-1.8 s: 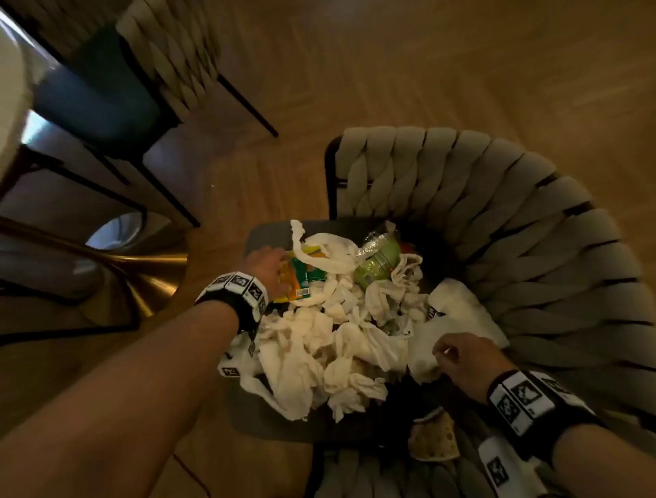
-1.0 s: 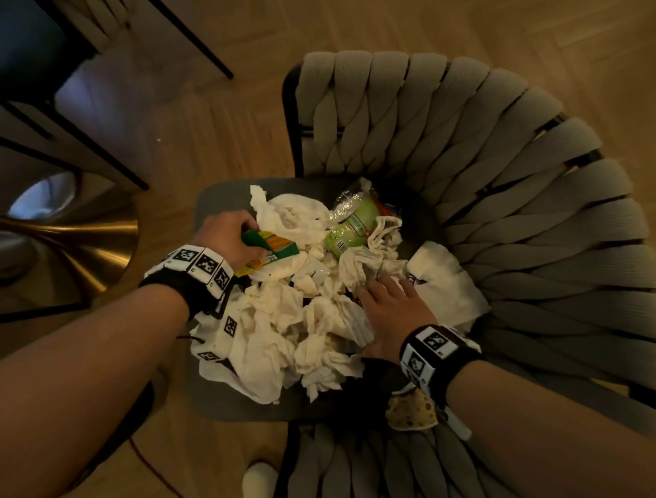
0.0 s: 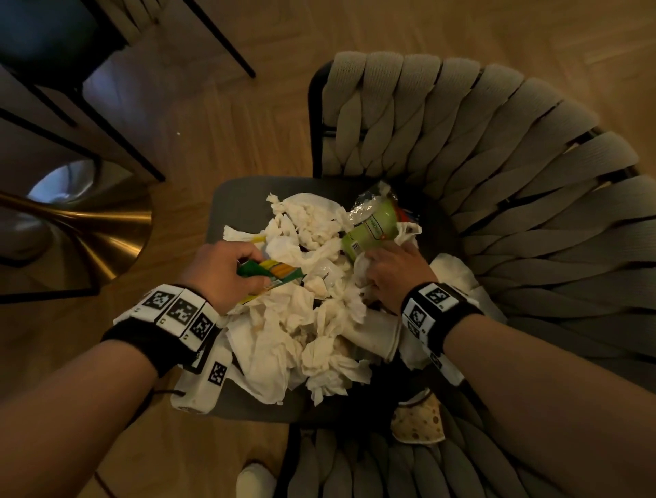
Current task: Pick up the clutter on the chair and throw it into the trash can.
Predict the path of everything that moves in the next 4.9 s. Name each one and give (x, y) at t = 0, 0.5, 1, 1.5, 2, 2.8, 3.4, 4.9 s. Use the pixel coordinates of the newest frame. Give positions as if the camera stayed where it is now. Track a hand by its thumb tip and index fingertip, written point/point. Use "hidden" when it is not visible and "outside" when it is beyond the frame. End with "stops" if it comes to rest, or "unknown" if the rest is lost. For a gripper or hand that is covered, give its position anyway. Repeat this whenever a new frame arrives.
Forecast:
green and yellow snack packet: (269, 273) (232, 302) (49, 430) outside (16, 467) hidden hidden hidden
white printed sachet: hidden (401, 296) (285, 312) (57, 416) (106, 401) (102, 395) stops
green and orange wrapper: hidden hidden (219, 286) (219, 286) (219, 286) (219, 286) (219, 286) (306, 243)
light green plastic wrapper: (371, 226) (371, 226) (371, 226) (371, 226) (371, 226) (371, 226) (371, 226) (388, 236)
large bunch of white tissues: (305, 234) (305, 234) (305, 234) (305, 234) (305, 234) (305, 234) (305, 234) (333, 250)
left hand: (270, 284)/(270, 269) (243, 304)/(238, 286) (64, 425)/(47, 420) outside (10, 461)/(9, 460) outside (177, 350)/(181, 346) (301, 251)/(322, 194)
right hand: (372, 284)/(367, 277) (416, 297)/(420, 298) (263, 341)/(253, 322) outside (53, 429)/(49, 425) outside (406, 289)/(402, 294) (403, 235)/(392, 226)

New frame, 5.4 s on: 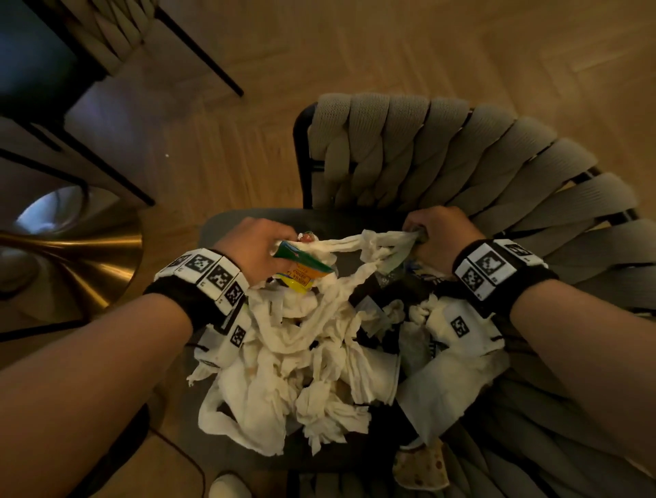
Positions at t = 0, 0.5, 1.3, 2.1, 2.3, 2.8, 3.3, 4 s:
green and orange wrapper: (300, 264) (300, 251) (268, 355) (266, 365) (217, 387) hidden outside (254, 434)
light green plastic wrapper: (398, 254) (387, 242) (351, 327) (332, 346) (340, 333) hidden (178, 462) hidden
large bunch of white tissues: (333, 275) (334, 252) (308, 339) (299, 357) (278, 344) hidden outside (245, 409)
left hand: (297, 265)/(301, 251) (295, 251)/(302, 223) (264, 363)/(256, 330) (264, 375)/(253, 347) (219, 389)/(219, 343) unknown
right hand: (414, 243)/(401, 236) (393, 241)/(378, 226) (372, 334)/(361, 321) (357, 354)/(339, 347) (354, 340)/(340, 320) outside (192, 477)/(192, 442) (295, 440)/(256, 377)

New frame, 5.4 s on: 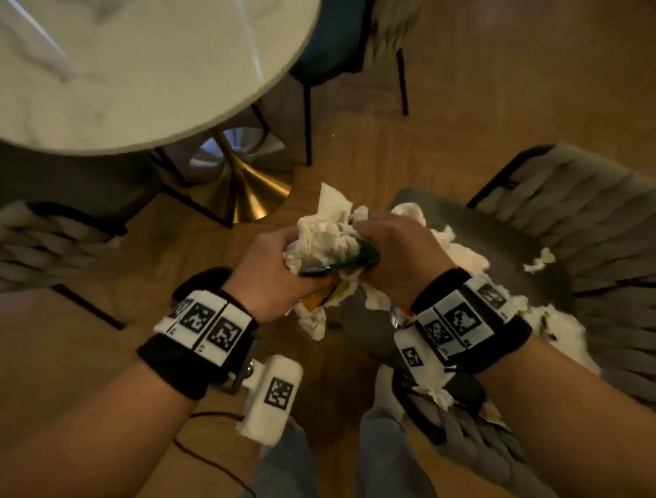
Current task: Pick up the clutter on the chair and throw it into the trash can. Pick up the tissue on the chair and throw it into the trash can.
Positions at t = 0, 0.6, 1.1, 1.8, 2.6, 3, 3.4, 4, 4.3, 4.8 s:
green and orange wrapper: (336, 273) (185, 316) (200, 305) hidden hidden hidden hidden hidden hidden hidden
large bunch of white tissues: (328, 246) (187, 304) (200, 302) (215, 303) stops
crumpled white tissue wad: hidden hidden hidden hidden (431, 289) (431, 289) (431, 289) (432, 289) (432, 289) (442, 301)
small white paper wrapper: hidden hidden hidden hidden (479, 284) (479, 284) (479, 284) (468, 281) (458, 282) (509, 293)
left hand: (338, 280)/(334, 234) (180, 321)/(173, 303) (202, 315)/(187, 296) (200, 314)/(201, 307) (415, 343)/(422, 341) (430, 352)/(429, 334) (433, 347)/(432, 341) (442, 314)/(443, 300) (445, 313)/(447, 300) (457, 310)/(461, 297)
right hand: (348, 272)/(343, 249) (198, 309)/(188, 294) (211, 311)/(203, 288) (224, 300)/(228, 295) (559, 391)/(553, 380) (508, 347)/(513, 313) (495, 327)/(497, 307) (483, 299)/(470, 275) (479, 289)/(471, 278) (509, 293)/(504, 290)

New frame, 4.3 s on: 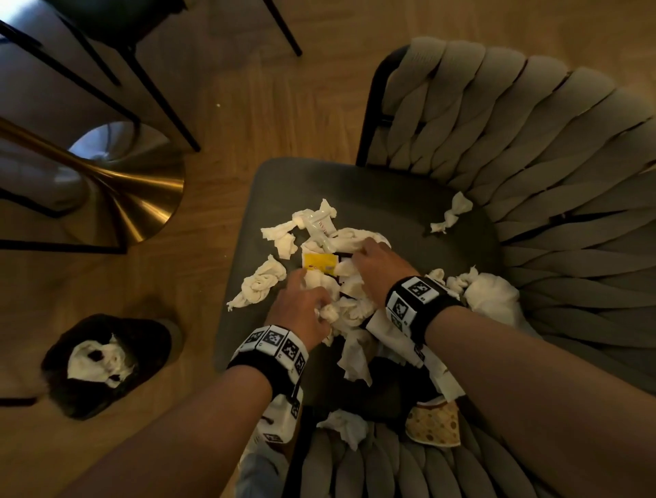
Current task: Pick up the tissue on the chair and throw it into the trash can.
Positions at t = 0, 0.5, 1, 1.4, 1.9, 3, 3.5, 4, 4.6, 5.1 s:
crumpled white tissue wad: (322, 287) (328, 306) (160, 346) (68, 381) (105, 356) stops
small white paper wrapper: (348, 270) (403, 275) (186, 299) (71, 362) (83, 354) hidden hidden hidden hidden hidden
yellow sachet with tissue: (320, 262) (320, 262) (320, 262) (320, 262) (320, 262) (320, 262) (320, 262) (335, 252) (331, 257) (328, 259)
small twisted tissue scrap: (452, 213) (452, 213) (452, 213) (452, 213) (452, 213) (452, 213) (452, 213) (444, 223) hidden hidden
white tissue with dark wrapper: (488, 294) (488, 294) (488, 294) (488, 294) (488, 294) (488, 294) (488, 294) (488, 294) (468, 296) (451, 306)
left hand: (327, 325)/(330, 305) (322, 330)/(325, 310) (93, 401)/(86, 373) (6, 419)/(0, 408) (39, 421)/(37, 409) (233, 328)/(242, 321) (321, 280)/(340, 218) (333, 259)/(339, 232) (331, 266)/(336, 240) (328, 269)/(332, 243)
right hand: (368, 278)/(359, 264) (396, 280)/(391, 277) (166, 314)/(166, 313) (48, 378)/(55, 376) (49, 369)/(84, 346) (395, 331)/(390, 335) (489, 254)/(478, 255) (445, 231)/(440, 202) (476, 306)/(456, 283) (458, 314)/(443, 294)

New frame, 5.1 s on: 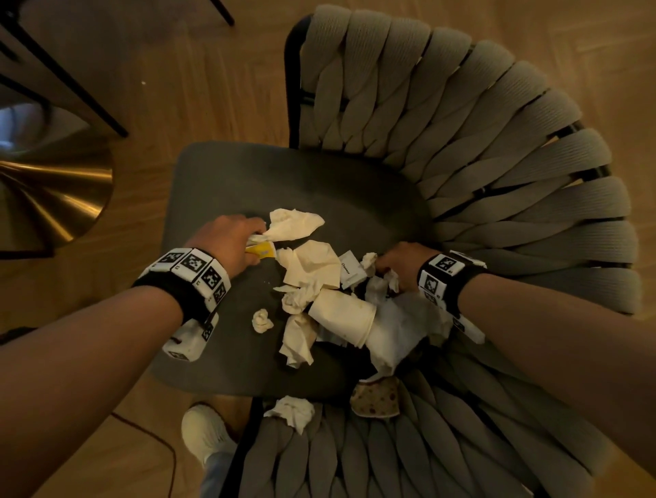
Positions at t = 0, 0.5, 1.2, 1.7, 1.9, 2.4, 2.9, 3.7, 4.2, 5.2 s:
yellow sachet with tissue: (260, 249) (255, 256) (233, 234) (151, 266) (101, 294) (0, 328) (160, 294) (271, 259) (253, 286) outside
white tissue with dark wrapper: (387, 284) (369, 238) (391, 171) (314, 173) (239, 136) outside (295, 228) (357, 232) (358, 233) outside
large white paper napkin: (400, 329) (379, 283) (392, 264) (274, 297) (115, 336) hidden (274, 297) (328, 276) (313, 302) outside
left hand: (259, 259)/(262, 231) (257, 271)/(260, 243) (242, 255)/(236, 221) (159, 293)/(147, 249) (105, 320)/(90, 273) (11, 359)/outside (166, 320)/(160, 283) (277, 273)/(263, 244) (264, 303)/(237, 288) outside
right hand: (393, 291)/(380, 274) (391, 238)/(389, 221) (430, 183)/(434, 170) (367, 182)/(366, 160) (316, 146)/(315, 97) (30, 169)/(48, 143) (337, 238)/(349, 222) (380, 251)/(387, 244) (390, 257)/(399, 252) outside

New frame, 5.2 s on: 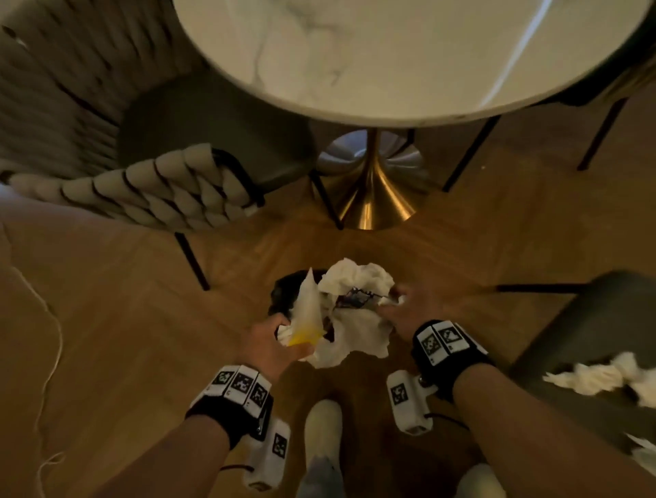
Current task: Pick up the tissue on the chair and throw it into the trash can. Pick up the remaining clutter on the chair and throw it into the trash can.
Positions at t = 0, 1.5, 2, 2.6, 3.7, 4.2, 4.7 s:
yellow sachet with tissue: (303, 335) (314, 313) stops
white tissue with dark wrapper: (358, 283) (330, 294) hidden hidden hidden hidden hidden
large white paper napkin: (343, 331) (320, 299) stops
long twisted white tissue: (589, 378) (589, 378) (589, 378) (589, 378) outside (601, 401) (603, 418)
left hand: (314, 349)/(295, 335) (307, 333)/(307, 325) (497, 379)/(511, 381) outside outside outside outside
right hand: (374, 304)/(382, 304) (343, 309)/(346, 310) outside outside outside outside outside

